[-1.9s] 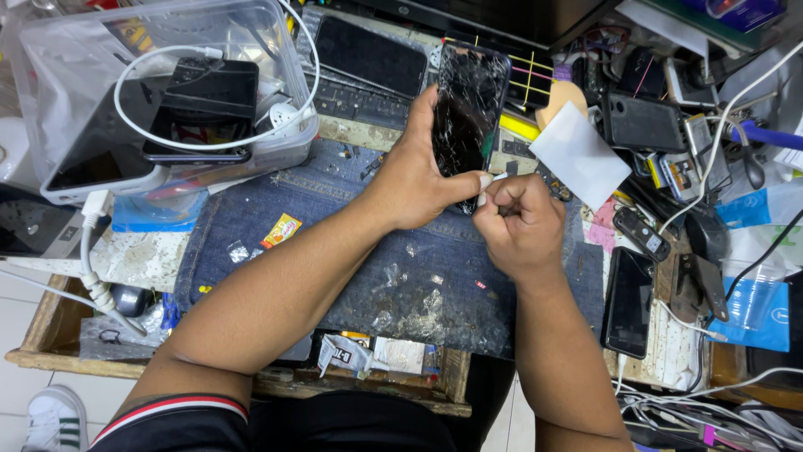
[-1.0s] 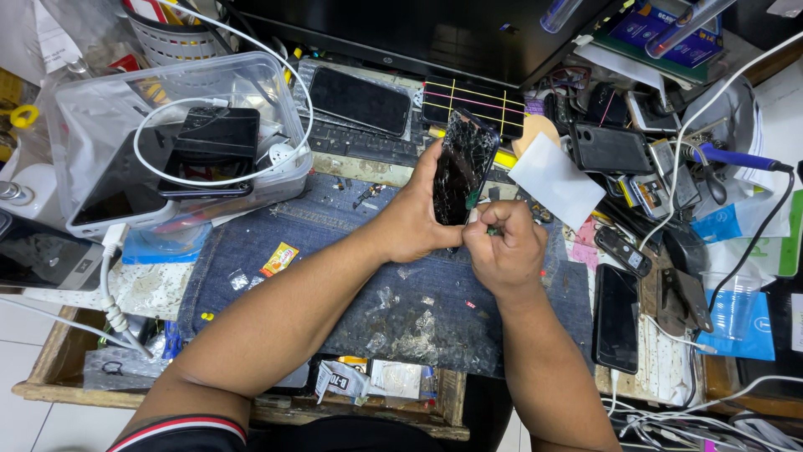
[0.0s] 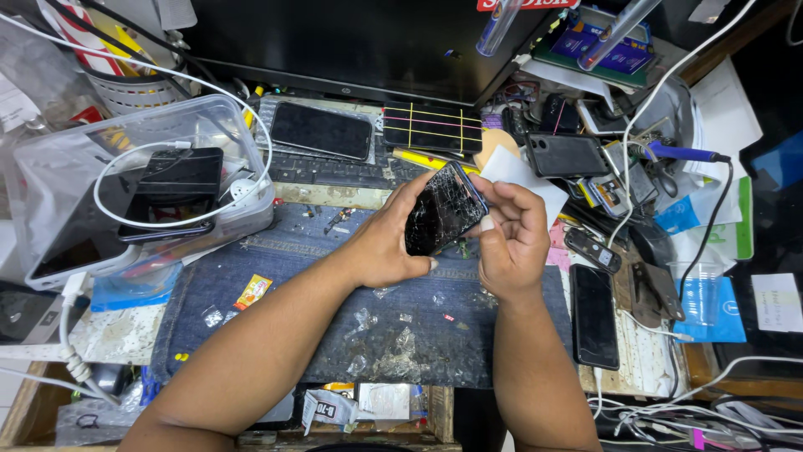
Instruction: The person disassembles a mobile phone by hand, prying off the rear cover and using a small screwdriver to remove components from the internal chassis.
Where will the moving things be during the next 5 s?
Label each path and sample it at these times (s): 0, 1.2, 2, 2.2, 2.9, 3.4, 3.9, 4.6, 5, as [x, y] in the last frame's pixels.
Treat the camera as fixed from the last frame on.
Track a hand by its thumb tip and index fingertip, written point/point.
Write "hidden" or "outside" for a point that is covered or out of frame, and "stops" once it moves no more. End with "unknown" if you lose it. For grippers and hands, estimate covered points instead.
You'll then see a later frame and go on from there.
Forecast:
smartphone body with cracked screen: [444, 208] [423, 197] [415, 185] [411, 180] [411, 183] [423, 198] [437, 229] [447, 238] [416, 201]
left hand: [430, 265]/[433, 170] [432, 225]/[423, 169] [432, 220]/[395, 162] [423, 212]/[390, 158] [423, 213]/[399, 157] [421, 243]/[414, 164] [418, 258]/[446, 188] [414, 253]/[454, 199] [416, 229]/[423, 162]
right hand: [486, 220]/[499, 189] [439, 233]/[449, 203] [432, 244]/[453, 174] [430, 250]/[444, 179] [427, 238]/[442, 204] [438, 241]/[447, 201] [472, 244]/[466, 200] [480, 231]/[478, 216] [443, 248]/[457, 182]

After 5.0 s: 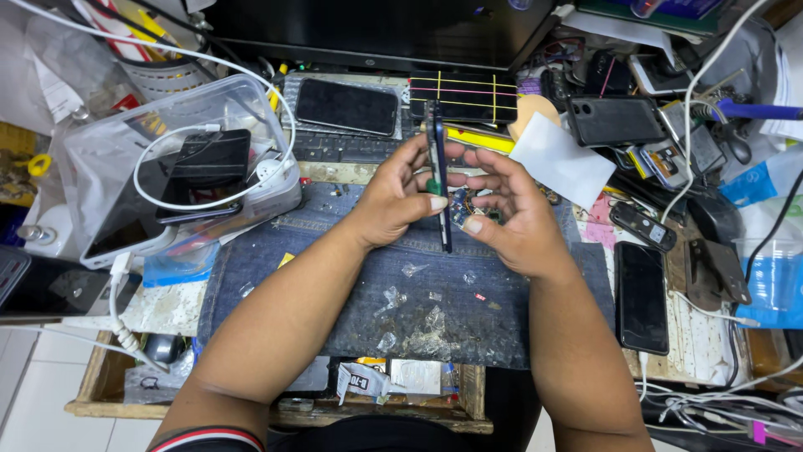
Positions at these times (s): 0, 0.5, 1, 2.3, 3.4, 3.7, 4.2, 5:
smartphone body with cracked screen: [438, 176] [432, 176] [430, 176] [418, 169] [366, 133] [359, 134] [360, 132] [419, 169]
dark blue phone rear cover: [444, 178] [451, 178] [457, 171] [468, 170] [435, 210] [431, 205] [423, 198] [412, 209]
left hand: [438, 205]/[445, 133] [433, 196]/[443, 138] [428, 190]/[444, 135] [399, 185]/[438, 129] [332, 147]/[370, 82] [324, 151]/[362, 79] [328, 153]/[363, 82] [415, 228]/[421, 130]
right hand: [466, 225]/[481, 154] [453, 220]/[458, 156] [475, 206]/[459, 161] [489, 208]/[466, 166] [457, 184]/[450, 168] [406, 228]/[408, 214] [394, 254]/[390, 233] [429, 256]/[442, 172]

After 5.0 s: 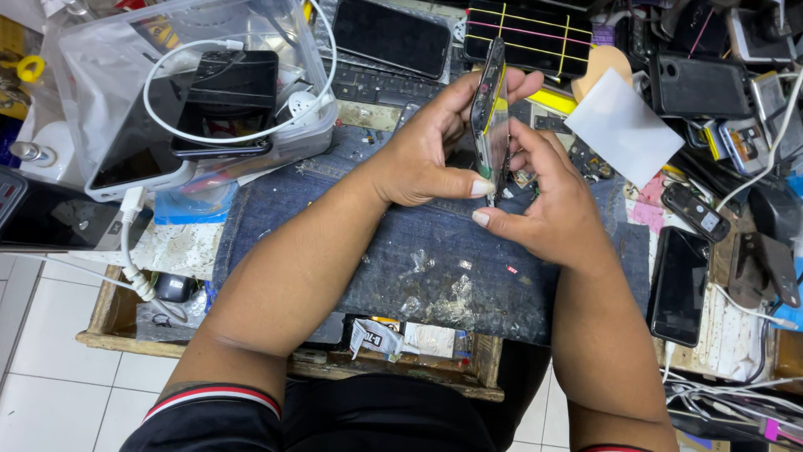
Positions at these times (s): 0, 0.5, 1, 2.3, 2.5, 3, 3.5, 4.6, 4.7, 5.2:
smartphone body with cracked screen: [491, 119] [479, 234] [449, 194] stops
small screwdriver with red cap: hidden hidden hidden hidden hidden hidden hidden hidden outside [550, 218]
white power bank with black face: [138, 141] [138, 141] [138, 141] [138, 141] [138, 141] [32, 13] outside outside outside [153, 119]
left hand: [483, 187]/[505, 72] [443, 31]/[497, 3] [431, 49]/[441, 11] [277, 254]/[249, 192] [226, 187]/[190, 127] [152, 72]/[180, 50] [158, 56]/[164, 17] [88, 20]/outside [129, 65]/[108, 14] [575, 248]/[554, 228]
right hand: [482, 220]/[513, 127] [512, 284]/[523, 213] [541, 282]/[546, 269] [469, 340]/[479, 330] [471, 338]/[480, 329] [473, 343]/[481, 332] [476, 338]/[484, 327] [479, 350]/[487, 339] [487, 359]/[490, 347] [521, 245]/[523, 218]

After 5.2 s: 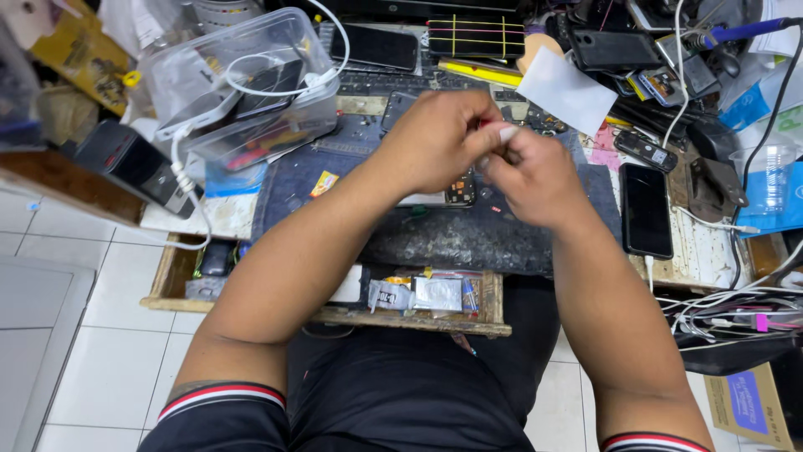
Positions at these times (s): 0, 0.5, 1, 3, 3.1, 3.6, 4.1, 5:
smartphone body with cracked screen: [433, 196] [433, 196] [425, 170] [426, 184] [439, 192] [426, 176] [421, 175] [424, 184]
small screwdriver with red cap: [492, 129] [486, 113] [474, 131] hidden hidden [475, 134] [463, 132] [480, 131]
left hand: [506, 134]/[492, 130] [448, 121]/[456, 103] [447, 154]/[456, 148] [481, 158]/[489, 146] [496, 167]/[499, 157] [462, 163]/[459, 151] [452, 165]/[454, 151] [438, 175]/[443, 163]
right hand: [481, 165]/[479, 144] [474, 130]/[485, 99] [463, 147]/[477, 107] [440, 130]/[448, 101] [447, 129]/[455, 98] [460, 149]/[467, 112] [456, 144]/[459, 107] [466, 145]/[481, 104]

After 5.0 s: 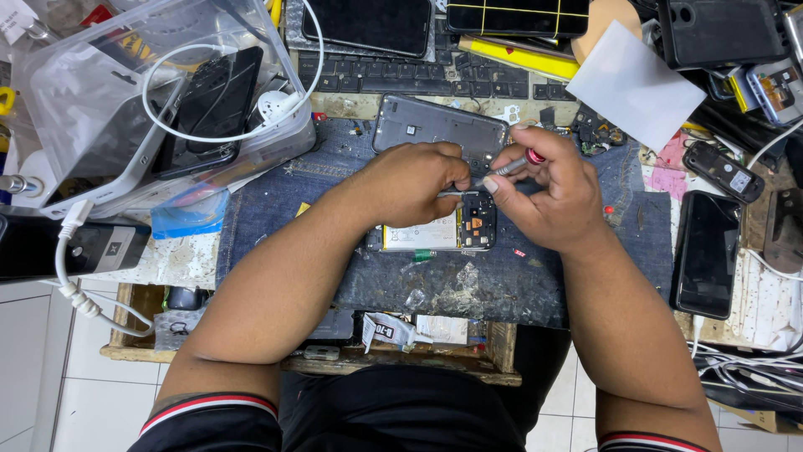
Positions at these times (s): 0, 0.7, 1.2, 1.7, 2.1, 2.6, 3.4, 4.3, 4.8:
small screwdriver with red cap: [512, 167] [511, 167] [515, 178] [497, 183] [497, 183] [498, 184] [503, 179] [530, 172] [524, 174]
left hand: [450, 205]/[459, 190] [423, 145]/[425, 146] [454, 156]/[457, 147] [491, 205]/[490, 185] [477, 206]/[495, 182] [483, 204]/[491, 183] [477, 203]/[481, 183] [452, 162]/[452, 157] [467, 172]/[472, 159]
right hand: [490, 179]/[517, 133] [488, 178]/[507, 137] [479, 192]/[503, 154] [481, 195]/[489, 161] [489, 194]/[491, 151] [488, 196]/[493, 151] [481, 194]/[498, 138] [515, 173]/[533, 133] [505, 179]/[513, 142]

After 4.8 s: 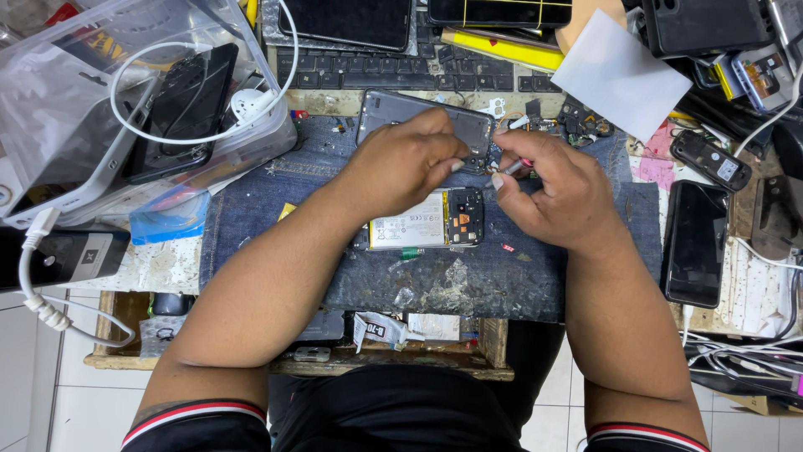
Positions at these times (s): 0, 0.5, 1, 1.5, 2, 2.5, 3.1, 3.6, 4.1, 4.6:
small screwdriver with red cap: [512, 168] [510, 173] [506, 175] [498, 179] [489, 182] [479, 186] [491, 183] [496, 179] [512, 171] [544, 153]
left hand: [455, 167]/[460, 154] [473, 190]/[480, 176] [478, 198]/[486, 181] [490, 203]/[484, 188] [484, 204]/[478, 182] [478, 206]/[483, 187] [483, 201]/[485, 182] [465, 194]/[475, 179] [449, 192]/[472, 173] [473, 189]/[472, 187]
right hand: [493, 174]/[500, 136] [490, 177]/[498, 140] [486, 180]/[497, 142] [472, 195]/[487, 162] [476, 195]/[480, 149] [479, 197]/[474, 154] [483, 194]/[484, 145] [488, 191]/[490, 140] [495, 179]/[506, 126] [521, 165]/[537, 112]

